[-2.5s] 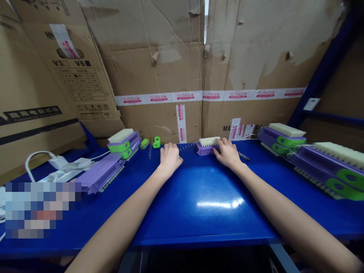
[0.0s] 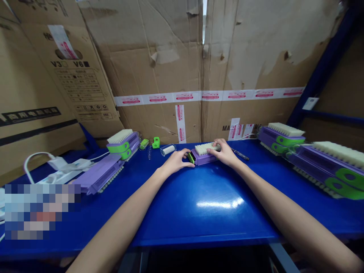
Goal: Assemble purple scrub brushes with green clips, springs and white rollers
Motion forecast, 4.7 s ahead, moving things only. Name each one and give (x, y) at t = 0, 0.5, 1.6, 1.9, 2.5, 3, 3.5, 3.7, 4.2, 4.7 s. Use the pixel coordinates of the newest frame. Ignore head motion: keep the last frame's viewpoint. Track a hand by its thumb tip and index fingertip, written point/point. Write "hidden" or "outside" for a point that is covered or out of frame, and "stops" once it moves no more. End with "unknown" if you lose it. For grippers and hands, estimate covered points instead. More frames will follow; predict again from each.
left hand: (195, 166)/(192, 153) (194, 166)/(192, 153) (192, 163)/(193, 155) (193, 162)/(192, 157) (194, 164)/(191, 158) (194, 164)/(191, 159) (191, 160)/(188, 159) (191, 160)/(187, 157) (174, 151)/(171, 147) (173, 143)/(170, 143)

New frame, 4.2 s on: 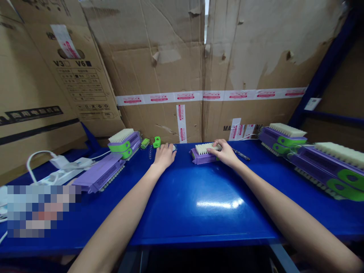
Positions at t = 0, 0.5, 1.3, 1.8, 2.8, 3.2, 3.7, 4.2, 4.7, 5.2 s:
white roller: (173, 149) (174, 148) (162, 146) (169, 143) (188, 155) (189, 156) (183, 151) (188, 153) (188, 153) (185, 153)
left hand: (175, 151)/(172, 146) (174, 143)/(171, 143) (167, 147)/(162, 143) (174, 142)/(170, 141) (197, 157)/(194, 157) (196, 159)/(197, 156) (186, 149)/(186, 143) (191, 154)/(189, 147) (191, 157)/(192, 149) (188, 151)/(187, 148)
right hand: (208, 149)/(214, 147) (208, 149)/(214, 147) (208, 149)/(214, 148) (210, 147)/(213, 145) (215, 146)/(214, 141) (215, 142)/(214, 143) (215, 143)/(213, 143) (215, 143)/(213, 143) (210, 148)/(211, 143) (210, 147)/(211, 143)

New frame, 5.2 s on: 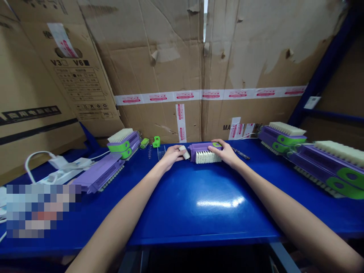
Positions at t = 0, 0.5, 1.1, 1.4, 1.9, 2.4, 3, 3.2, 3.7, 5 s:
white roller: (184, 152) (187, 152) (188, 153) (188, 153) (187, 152) (187, 152) (192, 148) (192, 148) (191, 150) (186, 151)
clear plastic cover: (162, 153) (162, 153) (162, 153) (162, 153) (162, 153) (162, 153) (162, 153) (163, 153) (168, 152) (182, 151)
left hand: (188, 150)/(186, 147) (190, 155)/(189, 148) (192, 156)/(192, 146) (189, 147)/(192, 145) (187, 145)/(191, 148) (188, 143)/(192, 149) (179, 137)/(185, 150) (181, 143)/(179, 150) (169, 150)/(165, 146) (185, 158)/(186, 143)

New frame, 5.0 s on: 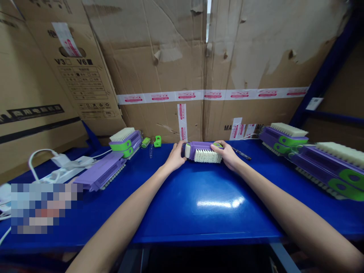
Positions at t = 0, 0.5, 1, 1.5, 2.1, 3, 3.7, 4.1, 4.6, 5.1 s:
purple scrub brush with green end: (206, 152) (207, 151) (207, 152) (207, 152) (206, 152) (206, 152) (201, 153) (201, 153) (202, 157) (200, 158)
white roller: (188, 151) (189, 149) (188, 151) (189, 151) (188, 151) (188, 150) hidden hidden (184, 158) (181, 160)
clear plastic cover: (183, 150) (183, 148) (183, 147) (184, 149) (184, 150) (184, 149) (182, 149) (183, 149) (183, 158) (180, 159)
left hand: (186, 157)/(187, 143) (191, 157)/(183, 144) (190, 156)/(184, 141) (190, 158)/(186, 143) (190, 158)/(187, 143) (191, 154)/(188, 141) (191, 147)/(187, 143) (191, 148)/(189, 144) (188, 141)/(192, 147) (178, 138)/(186, 149)
right hand: (211, 146)/(213, 144) (211, 146)/(214, 144) (210, 147)/(214, 144) (211, 147)/(214, 144) (211, 146)/(214, 145) (211, 146)/(215, 144) (206, 152)/(211, 146) (206, 151)/(211, 146) (209, 149)/(210, 147) (205, 152)/(208, 150)

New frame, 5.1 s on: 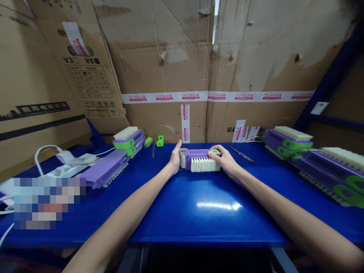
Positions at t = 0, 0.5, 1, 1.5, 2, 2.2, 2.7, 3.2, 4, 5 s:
clear plastic cover: (183, 159) (183, 159) (182, 161) (182, 162) (183, 159) (185, 157) (189, 159) (189, 159) (188, 152) hidden
left hand: (181, 139)/(189, 150) (185, 143)/(184, 151) (189, 148)/(186, 152) (189, 145)/(188, 154) (183, 138)/(187, 151) (186, 139)/(187, 152) (196, 149)/(194, 154) (196, 153)/(195, 151) (188, 155)/(193, 148) (184, 156)/(190, 147)
right hand: (208, 153)/(211, 151) (208, 153)/(211, 151) (207, 154)/(210, 152) (208, 155)/(210, 152) (208, 151)/(209, 149) (209, 150)/(211, 147) (212, 147)/(214, 145) (212, 147)/(214, 145) (212, 149)/(213, 144) (205, 159)/(207, 144)

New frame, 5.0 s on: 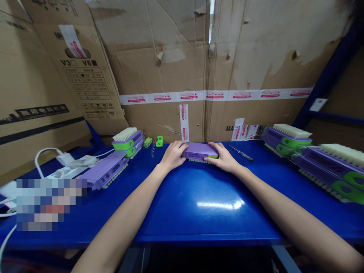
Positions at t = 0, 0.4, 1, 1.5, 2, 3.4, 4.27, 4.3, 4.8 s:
purple scrub brush with green end: (201, 152) (201, 152) (201, 152) (202, 152) (202, 153) (204, 150) (196, 152) (196, 153) (180, 166)
purple scrub brush body: (105, 171) (105, 171) (105, 171) (105, 171) (105, 171) (148, 170) (171, 141) stops
white roller: hidden hidden hidden hidden hidden (188, 146) (200, 140) (201, 140) (188, 155)
clear plastic cover: hidden hidden hidden hidden hidden (187, 147) (189, 153) (189, 153) (190, 157)
left hand: (183, 156)/(189, 147) (185, 154)/(188, 152) (184, 155)/(188, 151) (184, 155)/(189, 146) (185, 155)/(189, 145) (149, 181)/(149, 164) (193, 143)/(186, 140) (195, 143)/(187, 140) (184, 170)/(180, 154)
right hand: (205, 158)/(206, 143) (204, 158)/(206, 143) (204, 158)/(207, 143) (205, 156)/(208, 142) (205, 154)/(209, 142) (208, 153)/(213, 141) (233, 135)/(226, 136) (231, 135)/(225, 137) (223, 139)/(220, 139)

